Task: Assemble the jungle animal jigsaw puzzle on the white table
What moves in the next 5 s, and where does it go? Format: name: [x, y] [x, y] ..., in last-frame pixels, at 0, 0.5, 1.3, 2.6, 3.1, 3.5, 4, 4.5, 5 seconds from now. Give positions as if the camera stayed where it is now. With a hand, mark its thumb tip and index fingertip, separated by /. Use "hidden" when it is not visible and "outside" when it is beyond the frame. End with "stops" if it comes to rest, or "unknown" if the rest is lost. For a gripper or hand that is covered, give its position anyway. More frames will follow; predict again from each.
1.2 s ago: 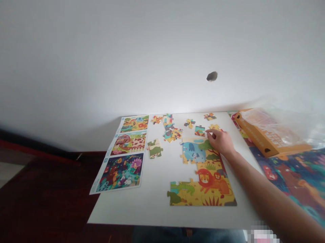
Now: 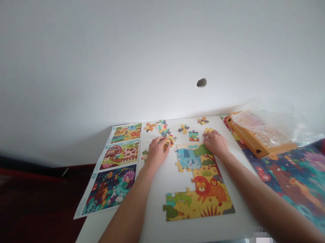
cream, pink and blue puzzle piece: [161, 126] [161, 126] [161, 126] [159, 130] [157, 138] [157, 139] [157, 139] [157, 139] [160, 137]
green puzzle piece: [145, 155] [145, 155] [145, 155] [145, 155] [145, 155] [145, 155] [151, 162] [147, 152] [145, 145]
left hand: [168, 146]/[169, 139] [169, 149]/[164, 138] [170, 150]/[169, 142] [159, 134]/[159, 132] [158, 142]/[158, 133] [150, 137]/[155, 132] [152, 167]/[152, 157] [160, 147]/[163, 140] [154, 152]/[165, 139]
right hand: [207, 138]/[204, 135] [206, 138]/[204, 135] [205, 139]/[202, 137] [203, 139]/[201, 138] [204, 139]/[201, 137] [204, 139]/[201, 137] [203, 139]/[201, 137] [204, 139]/[201, 137] [196, 144]/[193, 140]

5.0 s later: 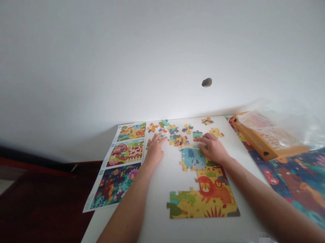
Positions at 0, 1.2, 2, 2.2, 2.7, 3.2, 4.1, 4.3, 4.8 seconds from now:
cream, pink and blue puzzle piece: [165, 137] [162, 135] [164, 138] [163, 141] [173, 155] [172, 157] [176, 153] stops
left hand: [157, 151]/[168, 139] [168, 144]/[172, 136] [163, 141]/[164, 133] [164, 141]/[167, 133] [172, 149]/[181, 144] [176, 162]/[174, 152] [177, 159]/[181, 146] [178, 158]/[181, 144] [180, 157]/[182, 150]
right hand: [200, 144]/[196, 140] [192, 157]/[187, 146] [193, 153]/[191, 144] [193, 155]/[190, 145] [193, 157]/[189, 147] stops

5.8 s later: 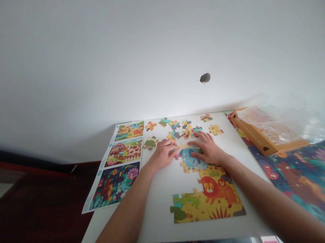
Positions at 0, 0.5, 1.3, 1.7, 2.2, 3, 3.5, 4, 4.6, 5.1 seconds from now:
left hand: [176, 151]/[179, 150] [181, 155]/[184, 149] [198, 170]/[191, 146] [197, 169]/[191, 146] [194, 166]/[191, 147] [174, 143]/[174, 141] [173, 143]/[177, 136] [171, 143]/[177, 135] [164, 139]/[165, 132] [157, 143]/[159, 138]
right hand: [192, 155]/[189, 144] [193, 153]/[189, 144] [187, 161]/[187, 140] [188, 161]/[187, 140] [189, 160]/[189, 140] [190, 157]/[188, 142] [190, 156]/[188, 142] [190, 156]/[188, 142] [191, 155]/[189, 142] [199, 141]/[198, 134]

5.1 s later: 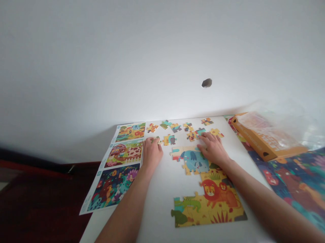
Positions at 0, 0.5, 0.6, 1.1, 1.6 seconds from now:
left hand: [158, 145]/[160, 140] [156, 142]/[144, 138] [156, 141]/[144, 138] [159, 146]/[149, 141] [159, 146]/[147, 141]
right hand: [200, 144]/[199, 137] [208, 139]/[208, 134] [211, 138]/[213, 130] [214, 136]/[218, 128] [219, 141]/[220, 130]

